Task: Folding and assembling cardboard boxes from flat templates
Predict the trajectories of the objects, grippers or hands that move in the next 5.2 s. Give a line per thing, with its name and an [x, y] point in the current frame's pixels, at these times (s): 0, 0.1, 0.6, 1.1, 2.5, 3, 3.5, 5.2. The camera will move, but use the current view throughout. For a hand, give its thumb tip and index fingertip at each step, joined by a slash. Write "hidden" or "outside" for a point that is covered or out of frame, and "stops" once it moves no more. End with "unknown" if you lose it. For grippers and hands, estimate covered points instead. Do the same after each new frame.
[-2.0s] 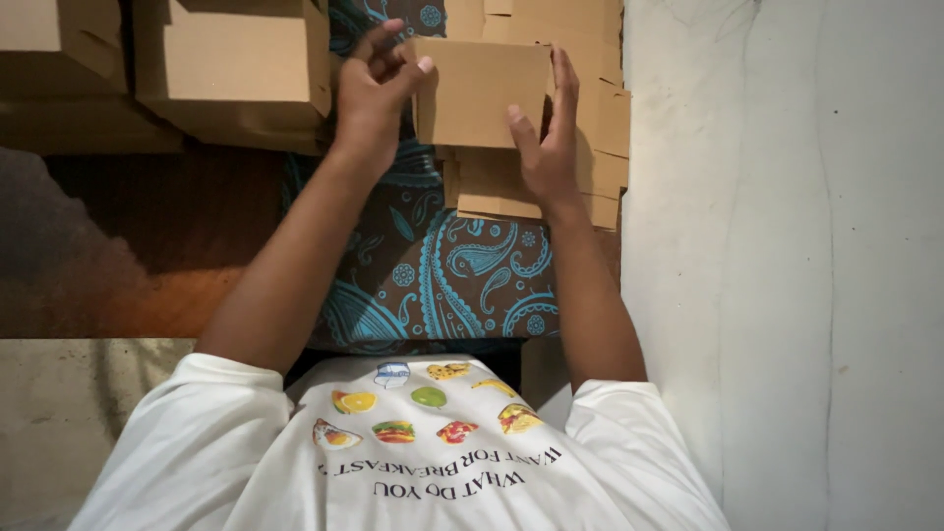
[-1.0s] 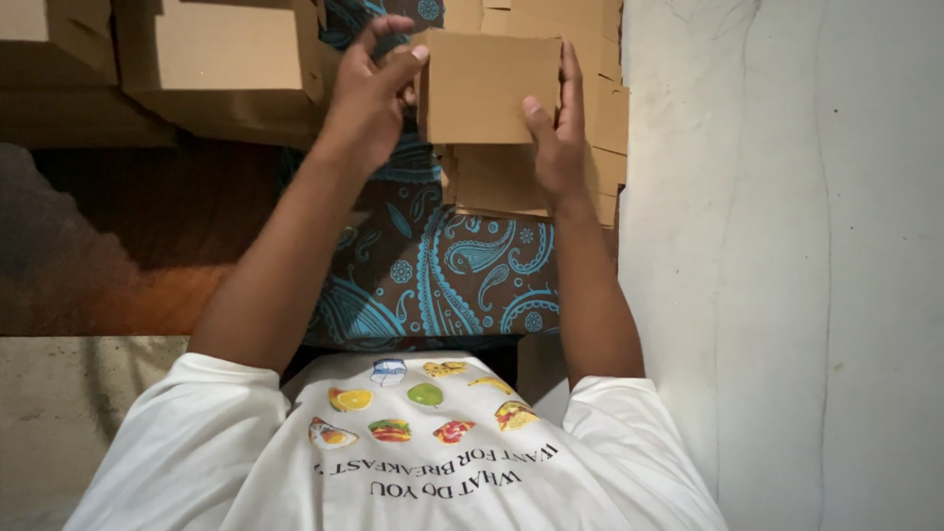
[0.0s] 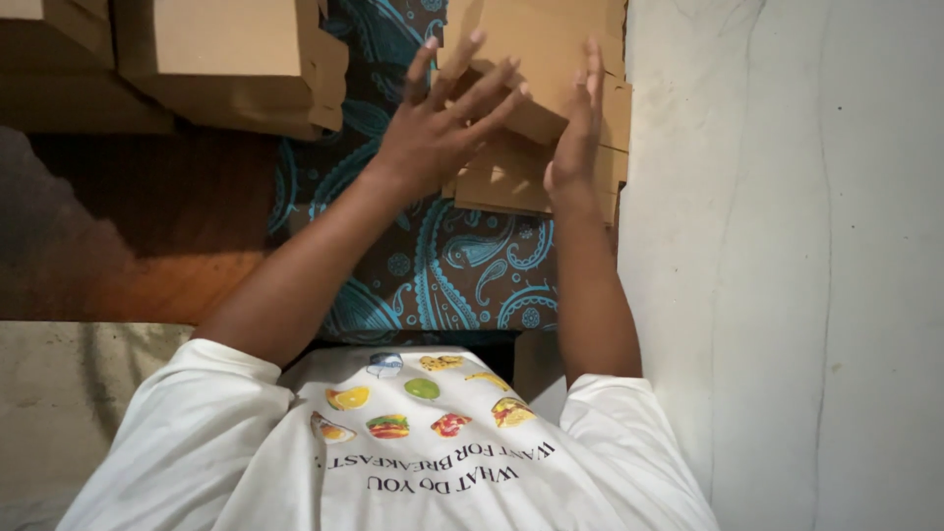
folded brown cardboard box: [528, 62] [521, 62] [362, 46] [200, 60] hidden hidden outside outside
die-cut cardboard box template: [534, 156] [534, 156] [534, 156] [534, 156] [534, 156] [531, 114] [532, 109] [468, 176]
left hand: [488, 130]/[524, 81] [493, 95]/[525, 84] [327, 83]/[340, 48] [183, 39]/[177, 11] [331, 138]/[332, 120] [454, 175]/[452, 171] [474, 209]/[478, 195] [410, 105]/[413, 104]
right hand: [574, 75]/[594, 39] [572, 73]/[585, 37] [614, 77]/[597, 28] [608, 77]/[592, 30] [491, 207]/[490, 104] [492, 174]/[490, 100] [567, 72]/[611, 47] unknown

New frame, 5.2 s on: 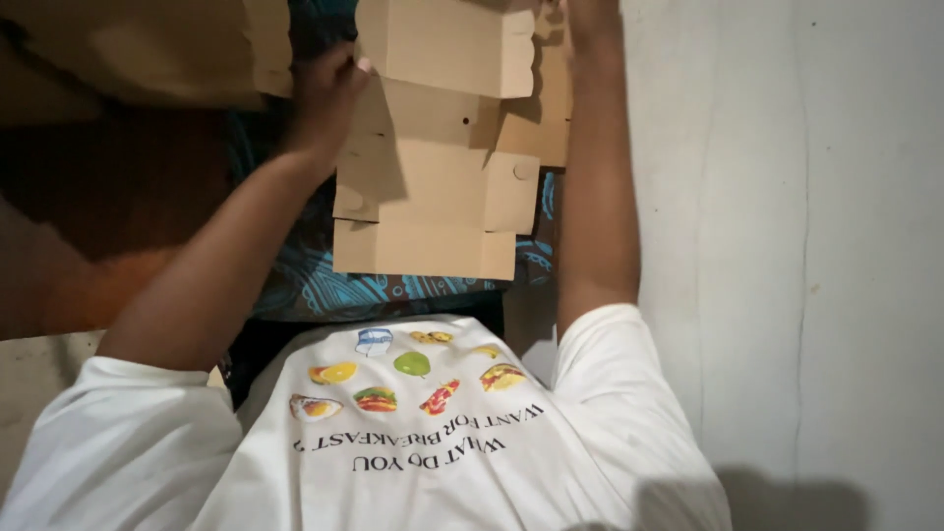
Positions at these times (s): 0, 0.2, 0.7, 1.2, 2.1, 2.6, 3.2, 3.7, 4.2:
die-cut cardboard box template: [438, 133] [438, 131] [445, 134] [434, 143] [436, 135] [420, 156] [428, 150] [430, 145] [437, 143]
left hand: [366, 59]/[369, 58] [367, 64]/[378, 51] [392, 12]/[370, 5] [389, 21]/outside [391, 4]/[385, 18] [390, 10]/[377, 30] [385, 10]/[362, 2] [380, 1]/outside [390, 9]/outside

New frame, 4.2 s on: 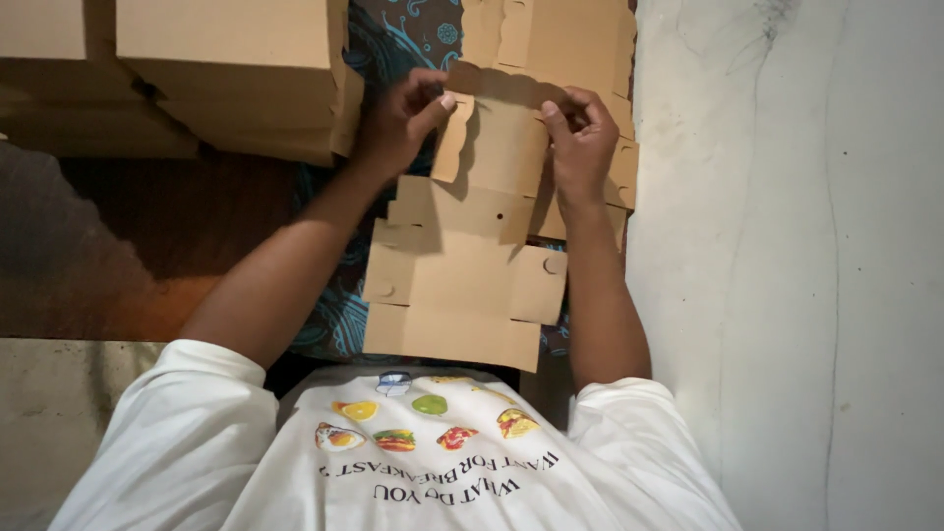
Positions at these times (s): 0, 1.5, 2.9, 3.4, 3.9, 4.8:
die-cut cardboard box template: [475, 215] [494, 204] [487, 192] [483, 183] [486, 185] [494, 198]
left hand: [450, 100]/[452, 92] [469, 153]/[476, 70] [463, 138]/[461, 60] [455, 129]/[456, 55] [465, 128]/[467, 60] [450, 112]/[474, 103]
right hand: [546, 105]/[557, 94] [564, 112]/[564, 94] [544, 191]/[556, 83] [545, 170]/[554, 79] [528, 139]/[554, 71] [563, 113]/[568, 108]

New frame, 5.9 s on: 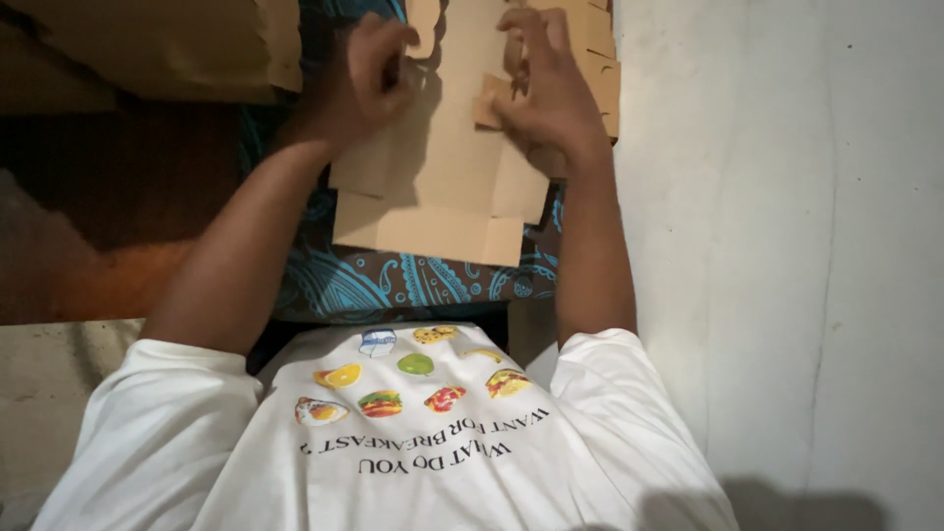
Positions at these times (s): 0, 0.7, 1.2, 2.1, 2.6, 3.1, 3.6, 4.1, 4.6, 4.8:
die-cut cardboard box template: [443, 118] [472, 80] [467, 91] [440, 122] [440, 121] [461, 115] [446, 135] [434, 157] stops
left hand: [400, 78]/[413, 44] [376, 14]/[369, 21] [407, 44]/[408, 17] [463, 74]/[457, 41] [463, 69]/[468, 68] outside [404, 36]/[409, 26] [394, 30]/[402, 36] [397, 34]/[395, 30] [380, 28]/[363, 19]
right hand: [485, 102]/[499, 33] [553, 26]/[565, 29] [512, 41]/[518, 36] [461, 85]/[465, 69] [506, 70]/[487, 53] [602, 42]/outside [496, 40]/[488, 19] [499, 35]/[497, 26] [519, 41]/[505, 43] [521, 42]/[499, 38]

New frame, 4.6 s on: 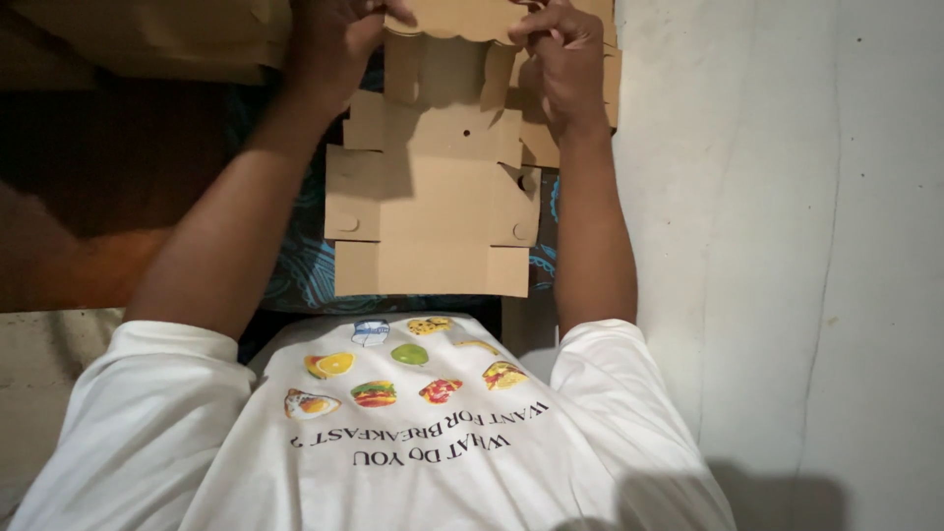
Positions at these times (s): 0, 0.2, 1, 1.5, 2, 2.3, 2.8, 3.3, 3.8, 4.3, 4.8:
die-cut cardboard box template: [438, 148] [438, 148] [444, 119] [449, 96] [467, 83] [453, 60] [459, 60] [457, 38] [452, 17] [469, 28] [466, 42]
left hand: [397, 14]/[396, 11] [379, 8]/outside [405, 32]/[426, 15] [415, 23]/[421, 30] [412, 13]/[401, 46] outside/[360, 10] [408, 14]/outside outside [402, 14]/outside [417, 56]/[436, 34] [428, 51]/[422, 54]
right hand: [523, 26]/[509, 27] [525, 28]/[504, 22] [552, 5]/[555, 24] [509, 35]/outside [534, 17]/outside [531, 39]/[505, 50] [511, 18]/[524, 23] [523, 82]/[521, 37] [536, 64]/[492, 7] [517, 84]/[502, 60] [501, 68]/[500, 58]

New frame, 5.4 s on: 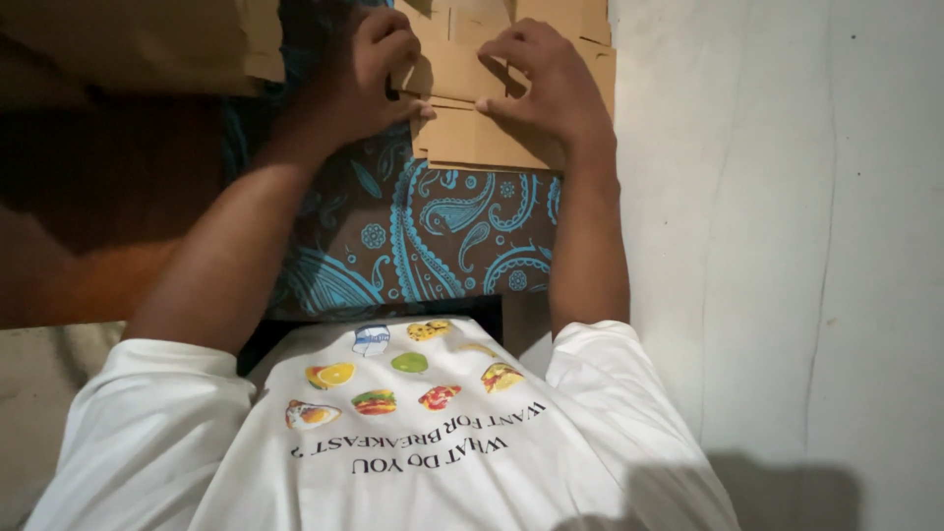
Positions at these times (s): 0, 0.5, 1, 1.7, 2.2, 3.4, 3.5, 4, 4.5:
die-cut cardboard box template: [454, 52] [451, 29] [449, 38] [456, 39] [452, 40] [442, 68] [444, 71] [434, 86] [432, 84]
left hand: [431, 113]/[411, 60] [404, 58]/[409, 37] [404, 43]/[398, 50] [393, 26]/[375, 51] [398, 21]/[399, 10] [406, 38]/outside [411, 30]/outside [440, 77]/[437, 11] [432, 99]/[409, 10]
right hand: [479, 109]/[483, 62] [476, 66]/[498, 49] [492, 66]/[502, 64] [488, 36]/[501, 53] [485, 33]/[485, 18] [476, 42]/outside [477, 42]/outside [442, 71]/[439, 12] [448, 69]/[497, 9]

